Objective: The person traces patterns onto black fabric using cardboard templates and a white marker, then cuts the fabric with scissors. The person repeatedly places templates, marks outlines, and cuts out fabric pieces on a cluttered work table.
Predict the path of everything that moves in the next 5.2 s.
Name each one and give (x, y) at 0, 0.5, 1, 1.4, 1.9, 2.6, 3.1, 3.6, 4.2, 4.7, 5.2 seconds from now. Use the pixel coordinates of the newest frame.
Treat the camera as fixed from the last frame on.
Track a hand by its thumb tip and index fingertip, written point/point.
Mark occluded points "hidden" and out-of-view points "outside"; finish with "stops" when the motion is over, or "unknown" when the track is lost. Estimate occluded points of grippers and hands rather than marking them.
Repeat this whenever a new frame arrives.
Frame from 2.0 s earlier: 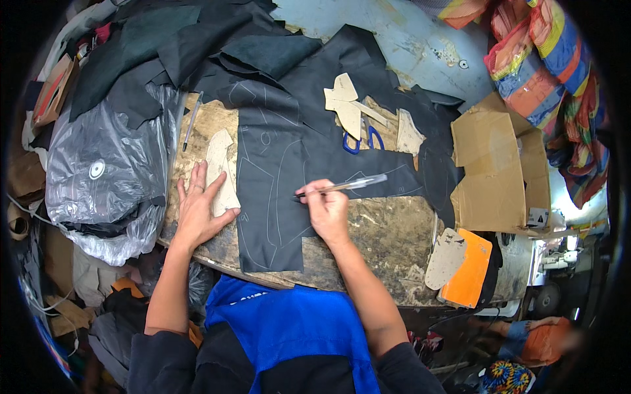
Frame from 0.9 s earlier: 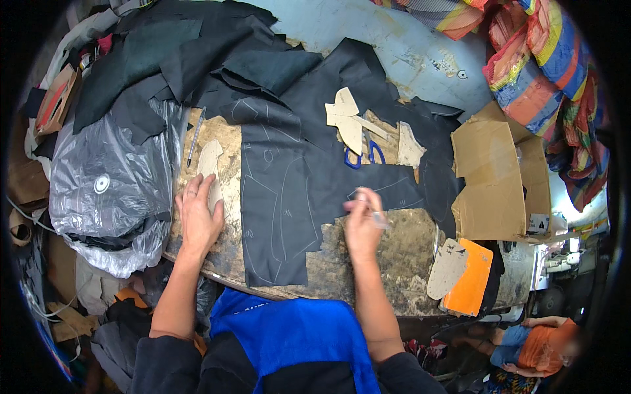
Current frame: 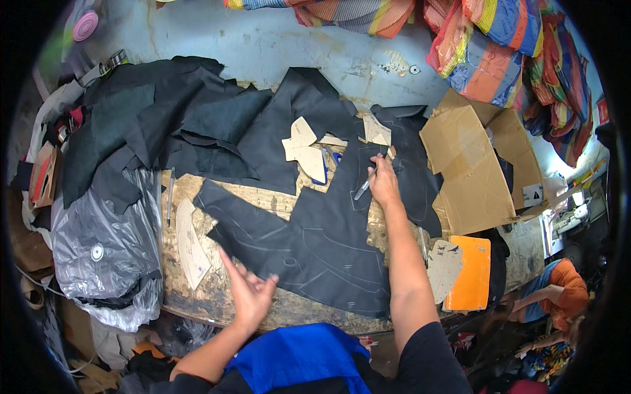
black fabric sheet with traced outlines: (320, 241) (314, 242) (307, 245) (303, 246) (320, 248) (324, 250) (322, 249) (318, 242) (319, 241) (315, 244) (315, 250)
white marker pen: (366, 184) (359, 139) stops
blue-handled scissors: (327, 165) (327, 165) (309, 173) (323, 176) (307, 336) (300, 331) (318, 316) (327, 303) (323, 295) (309, 305) (301, 331)
left hand: (271, 279)/(216, 251) (281, 286)/(274, 269) (287, 286)/(282, 272) (285, 283)/(281, 269) (289, 269)/(283, 250) (296, 285)/(286, 264) (295, 289)/(283, 263) (274, 265)/(256, 239) (269, 266)/(249, 204) (246, 245)/(238, 216) (257, 273)/(235, 234)
right hand: (370, 167)/(374, 158) (326, 162)/(337, 157) (319, 161)/(322, 157) (320, 166)/(319, 168) (320, 336)/(288, 352) (293, 315)/(281, 331) (304, 313)/(304, 330) (317, 314)/(334, 327) (317, 312)/(331, 310) (296, 309)/(314, 311) (273, 320)/(287, 322)

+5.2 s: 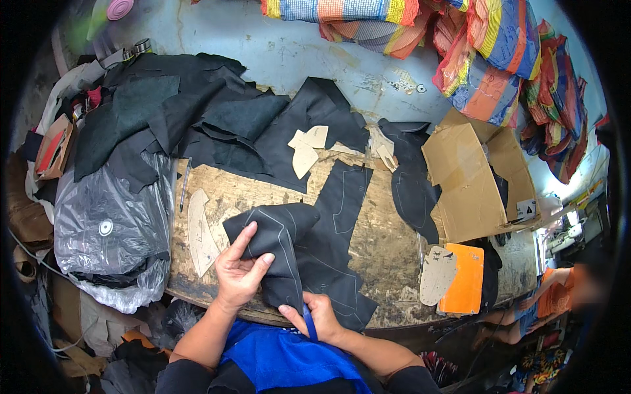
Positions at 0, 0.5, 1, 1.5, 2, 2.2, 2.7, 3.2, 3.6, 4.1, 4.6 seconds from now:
black fabric sheet with traced outlines: (323, 241) (323, 245) (316, 237) (309, 232) (309, 232) (309, 249) (307, 248) (332, 239) (332, 239) (335, 241) (340, 239)
small black fabric piece: hidden hidden (240, 255) (197, 233) (136, 159) stops
blue-handled scissors: (308, 315) (298, 284) (287, 263) (300, 253) (401, 244) (398, 243) (404, 243) stops
long curved cardboard template: (200, 233) (200, 233) (200, 233) (200, 233) (200, 233) (200, 233) (200, 233) (200, 233) (200, 233) (198, 243) (263, 273)
left hand: (268, 258)/(252, 219) (266, 280)/(248, 233) (241, 274)/(237, 225) (181, 223)/(163, 176) (268, 253)/(233, 195) (259, 222)/(234, 199) (204, 206)/(216, 196) (204, 206)/(202, 190) (218, 211)/(212, 194) (200, 247)/(176, 219) (249, 274)/(246, 264)
right hand: (277, 308)/(290, 312) (281, 306)/(287, 297) (277, 289)/(290, 289) (304, 300)/(299, 272) (393, 256)/(410, 261) (398, 255)/(410, 252) (333, 271)/(346, 264) (366, 259)/(380, 245) (367, 259)/(379, 246) (369, 261)/(380, 243) (354, 284)/(360, 267)

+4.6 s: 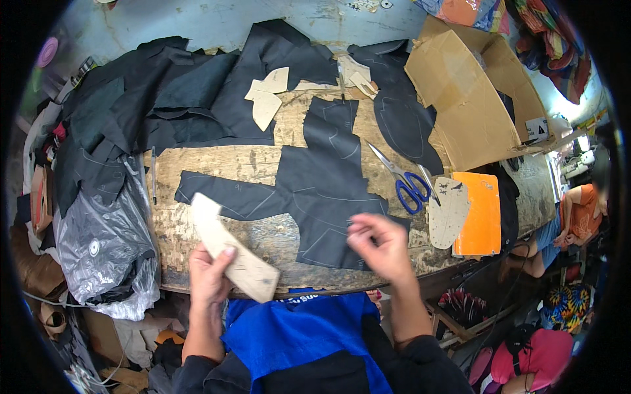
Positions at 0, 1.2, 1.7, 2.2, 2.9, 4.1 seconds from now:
black fabric sheet with traced outlines: (320, 189) (313, 204) (297, 207) (285, 204) (299, 224) (299, 224)
long curved cardboard template: (232, 250) (439, 206) stops
tan and white angular template: (354, 73) (354, 73) (355, 71) (368, 49) (358, 60) (285, 191)
left hand: (230, 251)/(225, 241) (261, 243)/(250, 224) (271, 211)/(244, 188) (283, 155)/(275, 145) (256, 198)/(248, 178) (270, 209)/(263, 183)
right hand: (347, 239)/(351, 218) (339, 154)/(350, 141) (358, 81)/(372, 81) (376, 57)/(377, 50) (368, 71)/(370, 62) (315, 203)/(316, 173)

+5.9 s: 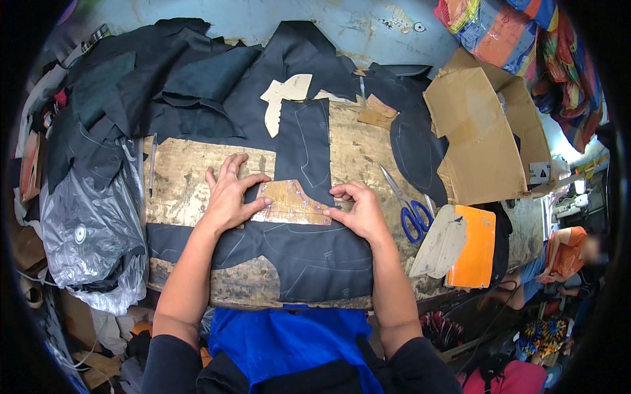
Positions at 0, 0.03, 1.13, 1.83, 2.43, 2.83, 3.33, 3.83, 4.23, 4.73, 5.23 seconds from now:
white marker pen: (362, 89) (362, 89) (362, 89) (362, 89) (384, 76) (280, 162) (264, 176) (304, 158) (323, 177) (362, 208) (281, 213)
tan and white angular template: (290, 204) (290, 203) (290, 198) (288, 197) (291, 200) (274, 197) (272, 201) (281, 195) (285, 195) (289, 195) (296, 194)
left hand: (268, 205)/(264, 181) (268, 205)/(264, 181) (269, 202)/(268, 180) (307, 234)/(296, 206) (336, 269)/(314, 215) (337, 266)/(312, 213) (337, 267)/(314, 212) (337, 265)/(312, 208) (335, 265)/(312, 208) (329, 258)/(309, 208) (261, 168)/(268, 162)
right hand: (326, 214)/(332, 193) (327, 213)/(333, 193) (326, 205)/(334, 187) (348, 157)/(350, 155) (380, 78)/(377, 82) (278, 170)/(280, 170) (263, 185)/(269, 183) (297, 161)/(301, 160) (314, 171)/(317, 174) (341, 203)/(345, 206) (262, 215)/(268, 210)

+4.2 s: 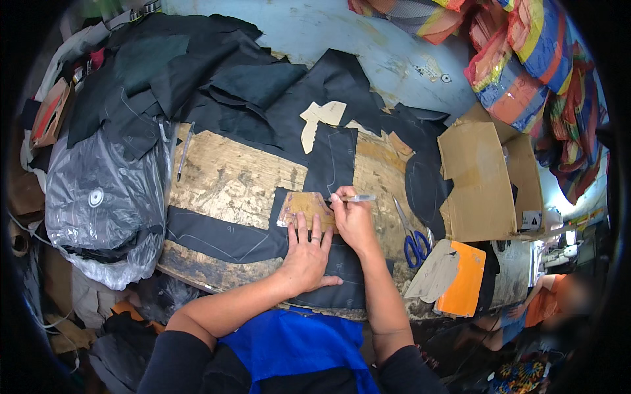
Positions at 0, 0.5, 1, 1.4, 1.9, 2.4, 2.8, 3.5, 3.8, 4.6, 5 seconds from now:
white marker pen: (352, 199) (380, 229) (313, 222) (379, 225) (357, 196) (348, 195) (346, 198) (394, 197) (400, 224) (367, 238) (381, 230)
tan and white angular template: (305, 210) (309, 211) (316, 211) (315, 213) (266, 166) (267, 167) (266, 167) (265, 167) (306, 213) stops
left hand: (339, 280)/(327, 227) (335, 274)/(325, 226) (293, 182)/(295, 177) (303, 198)/(299, 181) (261, 177)/(243, 164) (259, 176)/(241, 164) (259, 176)/(241, 164) (257, 174)/(241, 161) (291, 213)/(286, 189) (326, 264)/(323, 226) (324, 263)/(323, 227)
right hand: (337, 194)/(339, 196) (357, 225)/(359, 228) (286, 224)/(291, 221) (362, 222)/(366, 223) (331, 186)/(333, 189) (321, 193)/(323, 196) (318, 193)/(321, 196) (373, 191)/(370, 192) (367, 205)/(366, 199) (345, 227)/(351, 218) (355, 211)/(354, 204)

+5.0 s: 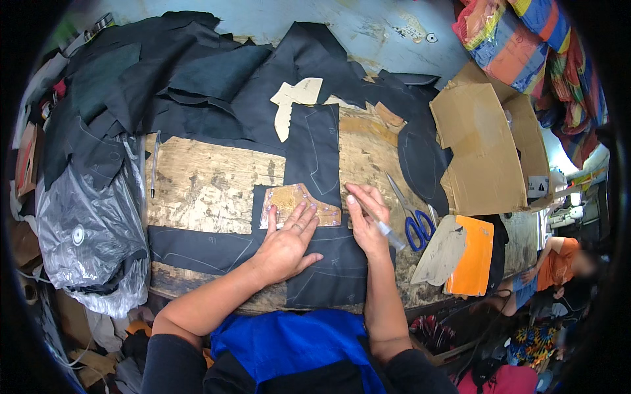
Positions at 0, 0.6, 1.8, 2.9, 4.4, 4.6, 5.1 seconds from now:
white marker pen: (376, 220) (348, 188) (385, 197) (340, 190) (340, 177) (329, 183) (336, 179)
tan and white angular template: (298, 205) (289, 203) (287, 207) (288, 200) (287, 246) (287, 246) hidden
left hand: (319, 258)/(314, 219) (320, 257)/(320, 221) (314, 250)/(312, 226) (324, 248)/(323, 217) (311, 291)/(309, 264) (313, 290)/(309, 265) unknown
right hand: (346, 198)/(344, 190) (321, 194)/(323, 191) (351, 191)/(350, 192) (317, 191)/(318, 188) (308, 179)/(307, 183) stops

